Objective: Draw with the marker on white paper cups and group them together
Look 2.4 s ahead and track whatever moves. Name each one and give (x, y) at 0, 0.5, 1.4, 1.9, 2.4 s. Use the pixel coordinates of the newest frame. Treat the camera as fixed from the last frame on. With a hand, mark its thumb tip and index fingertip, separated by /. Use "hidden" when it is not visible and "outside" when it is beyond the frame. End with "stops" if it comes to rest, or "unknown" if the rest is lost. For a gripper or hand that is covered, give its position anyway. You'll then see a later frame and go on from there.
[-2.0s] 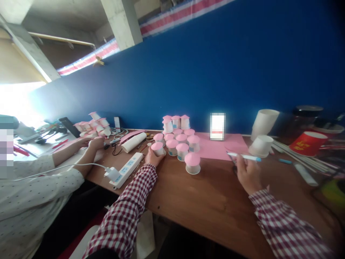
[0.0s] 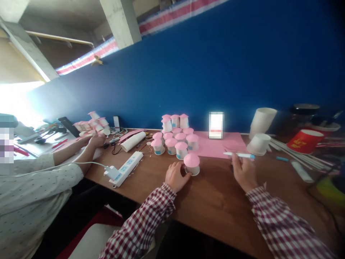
white paper cup with pink lid: (192, 163) (192, 164) (167, 155) (166, 153) (163, 152)
left hand: (190, 174)/(185, 167) (193, 174)/(188, 159) (170, 166)/(159, 156) (170, 161)/(162, 158) (169, 158)/(160, 157)

